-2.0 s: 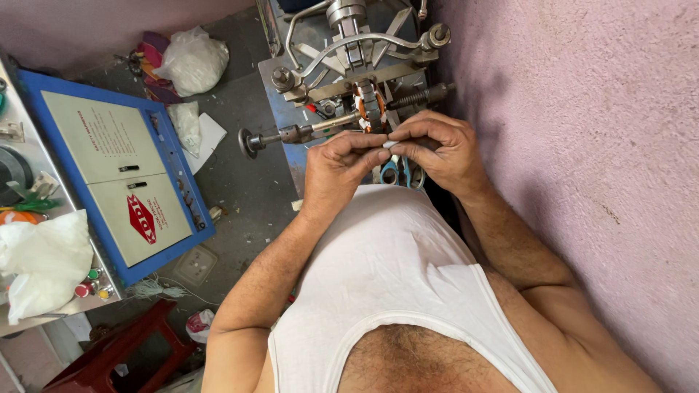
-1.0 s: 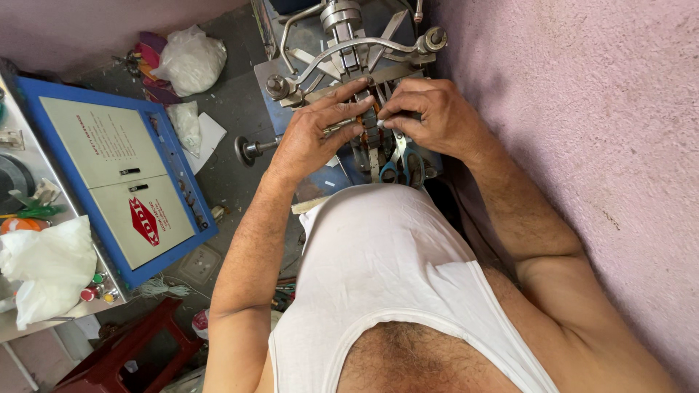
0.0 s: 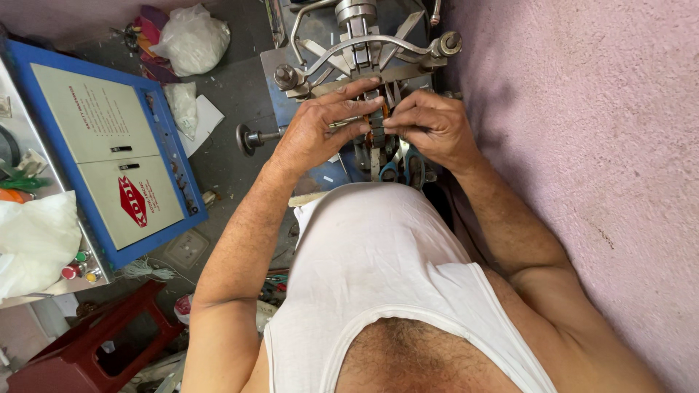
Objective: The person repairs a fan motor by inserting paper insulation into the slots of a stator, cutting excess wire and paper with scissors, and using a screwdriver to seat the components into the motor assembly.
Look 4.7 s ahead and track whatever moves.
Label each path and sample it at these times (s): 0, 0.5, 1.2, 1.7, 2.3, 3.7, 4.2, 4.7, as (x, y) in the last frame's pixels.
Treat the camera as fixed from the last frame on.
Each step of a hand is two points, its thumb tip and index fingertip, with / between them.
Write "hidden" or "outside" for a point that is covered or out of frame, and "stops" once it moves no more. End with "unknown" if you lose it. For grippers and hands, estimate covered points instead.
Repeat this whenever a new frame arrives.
copper-wound fan stator: (376, 118) (376, 118) (375, 122) (375, 122) (372, 123) (372, 111) (372, 103) (362, 104)
left hand: (368, 132)/(381, 102) (367, 136)/(381, 106) (366, 135)/(381, 107) (365, 136)/(379, 109) (366, 142)/(377, 111) (372, 127)/(370, 71) (359, 111)/(372, 74) (357, 114)/(364, 73)
right hand: (388, 130)/(385, 124) (388, 132)/(387, 126) (387, 134)/(389, 127) (387, 132)/(388, 126) (384, 133)/(389, 124) (395, 131)/(402, 125) (365, 155)/(371, 153) (325, 162)/(335, 147)

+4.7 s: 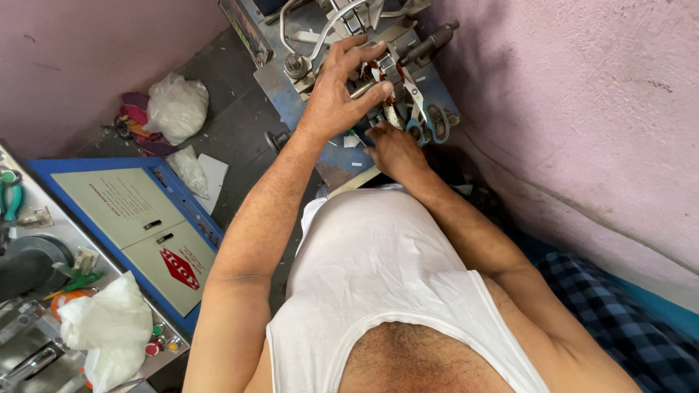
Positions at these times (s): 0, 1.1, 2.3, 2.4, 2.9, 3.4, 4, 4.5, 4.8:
green-handled screwdriver: hidden (340, 145) (419, 80) (419, 80) (453, 63) (424, 19) (411, 19) (403, 29) (397, 41)
copper-wound fan stator: (388, 79) (374, 76) (376, 83) (376, 86) (377, 83) (372, 85) stops
left hand: (386, 90)/(381, 47) (367, 88)/(367, 45) (373, 101)/(369, 65) (372, 100)/(370, 65) (378, 110)/(368, 56) (379, 108)/(364, 54) stops
right hand: (365, 152)/(369, 134) (366, 154)/(364, 141) (388, 82)/(385, 80) (389, 84)/(387, 83) (418, 68)/(413, 60) (393, 55)/(393, 37) (384, 58)/(389, 35) (378, 62)/(385, 40) (376, 71)/(384, 47)

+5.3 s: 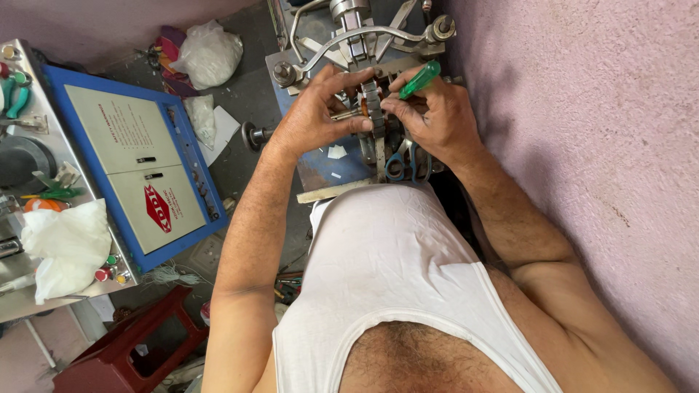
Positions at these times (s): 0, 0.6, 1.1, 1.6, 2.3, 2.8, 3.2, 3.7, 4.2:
blue-handled scissors: (407, 156) (407, 156) (407, 156) (407, 156) (407, 156) (407, 156) (407, 156) (407, 156) (427, 145)
green-handled screwdriver: (415, 83) (443, 99) (432, 93) (458, 98) (433, 120) (416, 112) (341, 167) (347, 137) (350, 135)
copper-wound fan stator: (372, 106) (373, 102) (376, 105) (376, 103) (372, 100) (362, 108) (387, 104) stops
left hand: (373, 131)/(372, 70) (374, 124)/(370, 66) (369, 119)/(371, 71) (363, 119)/(367, 72) (364, 118)/(366, 73) (361, 114)/(362, 67) (337, 146)/(331, 140) (341, 177)/(346, 161) (335, 169)/(331, 162)
right hand: (387, 102)/(398, 86) (401, 107)/(419, 90) (391, 103)/(409, 88) (400, 107)/(422, 94) (386, 114)/(400, 111) (385, 104)/(401, 100) (382, 179)/(382, 164) (361, 149)/(369, 143) (424, 156)/(440, 142)

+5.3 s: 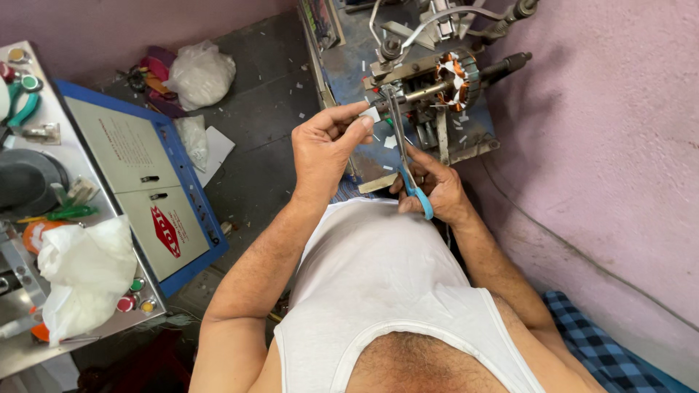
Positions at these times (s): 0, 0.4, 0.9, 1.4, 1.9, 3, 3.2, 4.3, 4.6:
blue-handled scissors: (406, 171) (369, 166) (404, 173) (460, 156) (443, 156) stops
copper-wound fan stator: (459, 81) (459, 81) (459, 81) (459, 81) (459, 81) (459, 81) (459, 81) (448, 93) (448, 93)
white insulation paper piece: (370, 115) (342, 110) (315, 119) (349, 137) (427, 140) (451, 121) (450, 106) (444, 97) (441, 99)
left hand: (367, 121)/(363, 104) (338, 113)/(334, 102) (315, 121)/(312, 109) (344, 141)/(344, 130) (423, 142)/(422, 130) (444, 133)/(442, 117) (434, 115)/(439, 71) (432, 117)/(436, 76) (432, 118)/(436, 76)
right hand: (401, 212)/(403, 145) (371, 205)/(367, 140) (404, 217)/(394, 151) (438, 181)/(463, 136) (451, 151)/(452, 125) (457, 127)/(460, 116) (455, 112)/(460, 103) (447, 107)/(450, 98) (447, 109)/(446, 99)

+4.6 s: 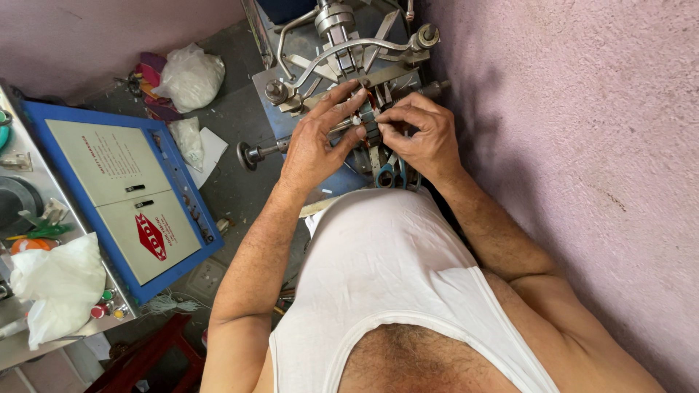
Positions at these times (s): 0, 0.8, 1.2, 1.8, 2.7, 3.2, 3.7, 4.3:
white insulation paper piece: (377, 115) (376, 117) (375, 121) (375, 126) (372, 125) (370, 126) (369, 128) hidden
left hand: (368, 135)/(366, 94) (366, 140)/(364, 99) (365, 141)/(364, 101) (366, 141)/(364, 101) (361, 141)/(362, 98) (360, 140)/(359, 100) (360, 140)/(360, 100) (354, 120)/(357, 82)
right hand: (384, 124)/(380, 115) (379, 126)/(377, 117) (377, 132)/(376, 124) (379, 132)/(378, 124) (379, 124)/(379, 116) (377, 122)/(377, 116) (376, 125)/(379, 117) (374, 162)/(381, 157)

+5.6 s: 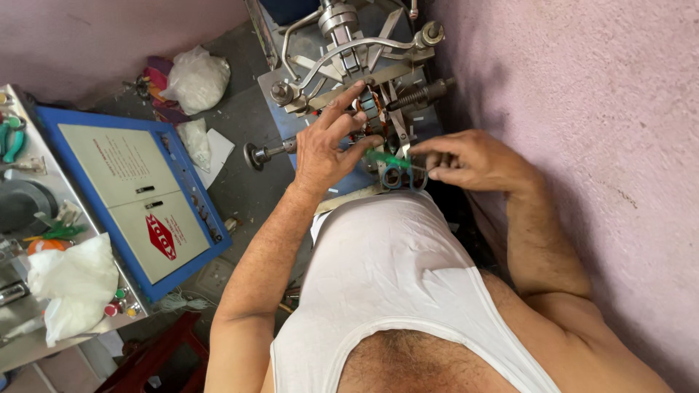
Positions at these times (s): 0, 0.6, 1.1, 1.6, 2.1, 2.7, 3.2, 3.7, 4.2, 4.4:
blue-handled scissors: (402, 166) (402, 166) (402, 166) (402, 166) (402, 166) (402, 166) (402, 166) (427, 118) (433, 88) (414, 113)
green-handled screwdriver: (393, 162) (436, 55) (425, 62) (429, 42) (427, 46) (441, 89) (354, 153) (380, 115) stops
copper-wound fan stator: (370, 109) (368, 108) (368, 107) (366, 110) (366, 109) (369, 107) (399, 82) stops
white insulation paper piece: hidden hidden hidden hidden hidden hidden (342, 152) (338, 157) (323, 146) hidden
left hand: (378, 143)/(358, 126) (380, 138)/(362, 124) (380, 136)/(361, 126) (377, 136)/(356, 129) (378, 137)/(354, 131) (377, 136)/(357, 124) (338, 178)/(344, 159) (318, 174)/(339, 161) (313, 156)/(323, 152) (308, 152)/(323, 147)
right hand: (431, 176)/(413, 155) (394, 89)/(394, 74) (387, 93)/(398, 76) (389, 87)/(402, 44) (388, 90)/(404, 56) (397, 102)/(414, 83) (362, 171)/(364, 151) (398, 138)/(408, 129) (419, 109)/(431, 94) (396, 135)/(409, 116)

